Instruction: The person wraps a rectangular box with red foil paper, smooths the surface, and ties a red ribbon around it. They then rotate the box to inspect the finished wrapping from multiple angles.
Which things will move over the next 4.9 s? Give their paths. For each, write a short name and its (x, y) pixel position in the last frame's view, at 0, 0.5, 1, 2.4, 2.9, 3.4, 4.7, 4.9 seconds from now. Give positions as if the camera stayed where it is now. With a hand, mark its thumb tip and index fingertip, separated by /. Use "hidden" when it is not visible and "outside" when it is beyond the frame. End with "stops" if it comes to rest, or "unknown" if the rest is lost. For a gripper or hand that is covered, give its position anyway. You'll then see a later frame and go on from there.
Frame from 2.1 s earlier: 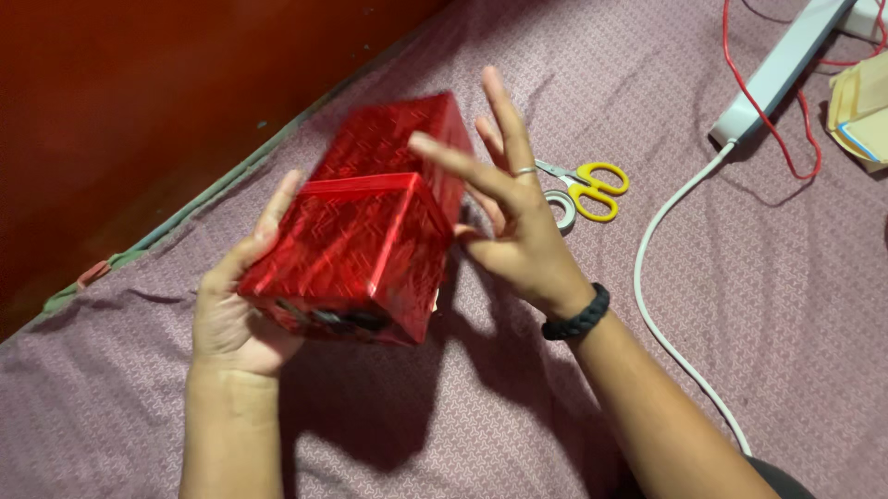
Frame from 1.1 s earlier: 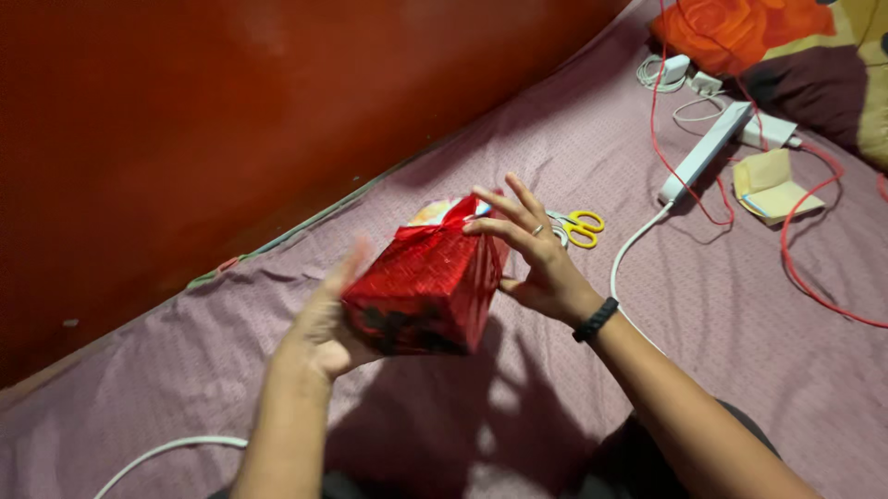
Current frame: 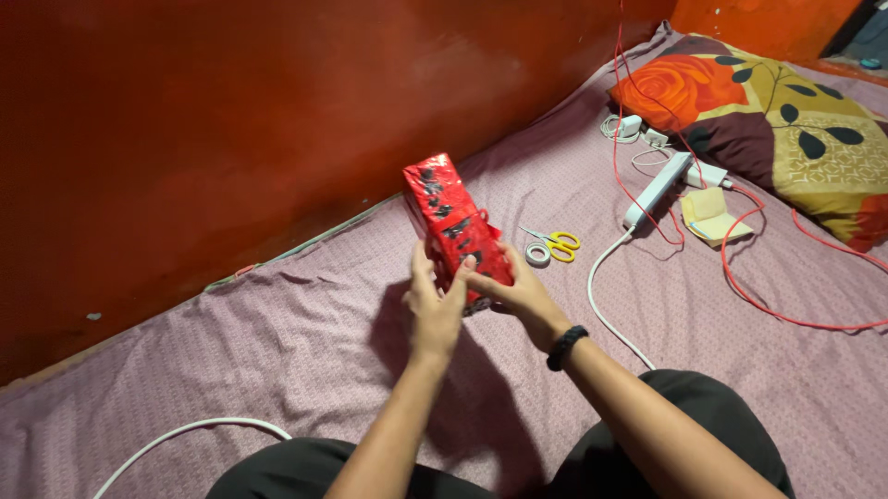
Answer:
red foil-wrapped gift box: (457, 230) (477, 241) (460, 256) (451, 258) (487, 247) (473, 262) (468, 276) (467, 270)
left hand: (467, 265)/(418, 245) (442, 251)/(411, 261) (430, 261)/(440, 279) (436, 254)/(421, 264) (451, 247)/(440, 234) (431, 264)/(442, 268) (434, 257)/(437, 269) (431, 254)/(442, 265)
right hand: (474, 283)/(481, 247) (535, 261)/(500, 262) (517, 280)/(507, 285) (495, 275)/(499, 263) (513, 281)/(486, 278) (524, 289)/(489, 288) (515, 266)/(496, 281) (506, 275)/(499, 286)

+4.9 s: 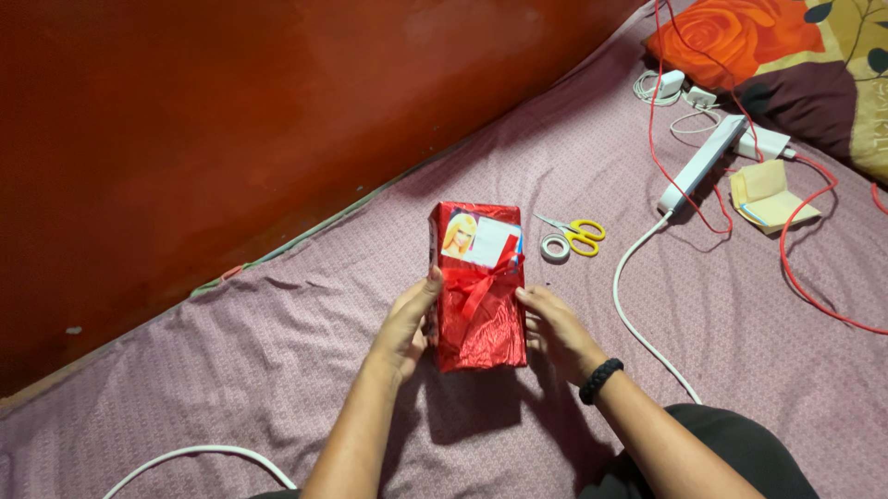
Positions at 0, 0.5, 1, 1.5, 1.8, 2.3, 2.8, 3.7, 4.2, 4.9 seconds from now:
red foil-wrapped gift box: (477, 284) (454, 272) (471, 264) (462, 277) (453, 257) (492, 250) (473, 264) (436, 271) (439, 272) (443, 268)
left hand: (432, 273)/(449, 275) (376, 262)/(425, 269) (370, 259)/(415, 280) (453, 319)/(391, 267) (462, 309)/(390, 257) (438, 273)/(412, 261) (407, 260)/(410, 262) (364, 249)/(387, 254) (352, 254)/(379, 255) (367, 249)/(385, 276)
right hand: (524, 289)/(515, 300) (509, 323)/(507, 267) (523, 295)/(516, 268) (493, 315)/(518, 263) (464, 336)/(510, 272) (558, 274)/(525, 269) (548, 276)/(502, 277) (470, 356)/(489, 294) (501, 313)/(514, 268) (484, 333)/(474, 323)

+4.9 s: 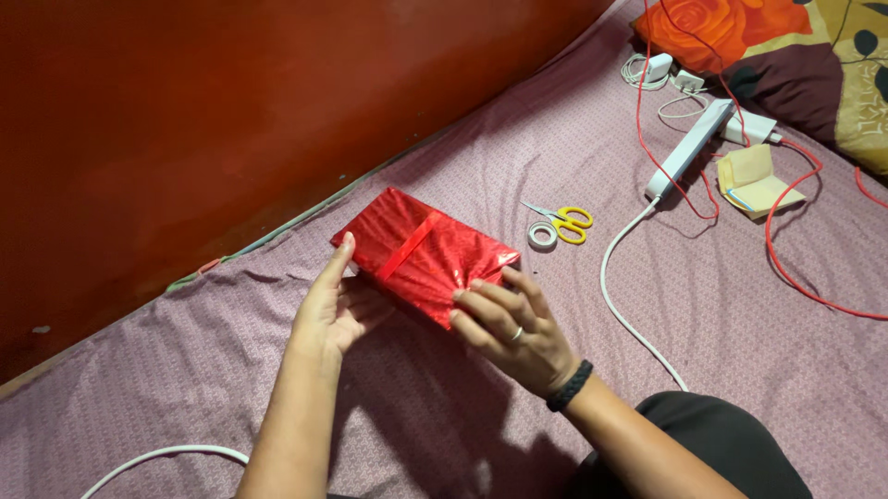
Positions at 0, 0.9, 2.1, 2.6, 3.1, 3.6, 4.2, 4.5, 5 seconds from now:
red foil-wrapped gift box: (423, 258) (439, 254) (463, 292) (453, 291) (441, 281) (449, 273) (419, 279) (428, 279) (450, 262)
left hand: (345, 241)/(366, 268) (314, 238)/(318, 254) (434, 319)/(418, 274) (420, 264)/(392, 269) (331, 253)/(397, 276) (338, 242)/(383, 263) (329, 258)/(401, 267) (337, 257)/(387, 269) (351, 243)/(393, 253)
right hand: (465, 322)/(454, 312) (481, 302)/(509, 252) (514, 272)/(501, 279) (498, 275)/(485, 274) (502, 265)/(481, 253) (519, 249)/(474, 245) (493, 281)/(453, 259) (483, 279)/(463, 262) (505, 262)/(466, 274)

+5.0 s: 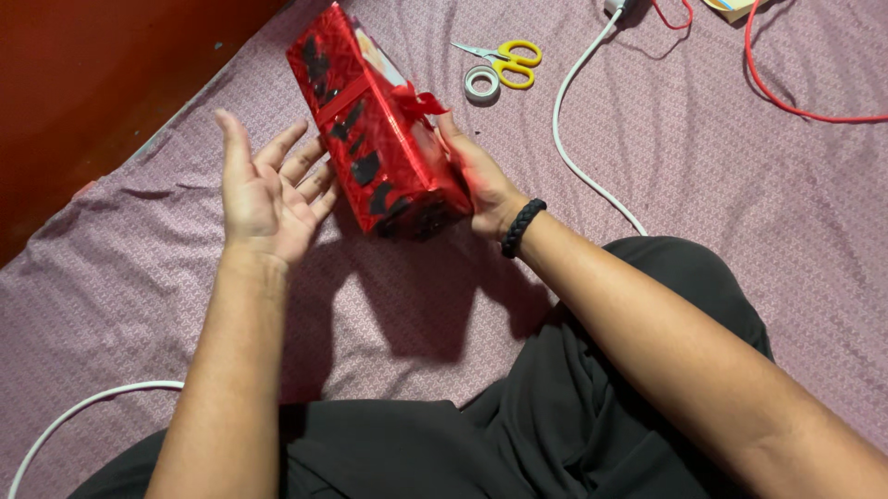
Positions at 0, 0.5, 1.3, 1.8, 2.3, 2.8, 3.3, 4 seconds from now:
red foil-wrapped gift box: (379, 125) (325, 155) (326, 155) (380, 134) (383, 145) (362, 167) (369, 189) (380, 187)
left hand: (216, 117)/(305, 123) (210, 146)/(307, 130) (192, 136)/(305, 124) (208, 115)/(325, 123) (327, 144)/(314, 130) (311, 132)/(332, 132) (332, 142)/(288, 169) (398, 215)/(370, 221)
right hand: (449, 115)/(404, 139) (420, 151)/(383, 118) (424, 133)/(393, 127) (441, 139)/(399, 145) (436, 152)/(391, 153) (414, 151)/(396, 149) (399, 162)/(400, 156) (412, 211)/(434, 180)

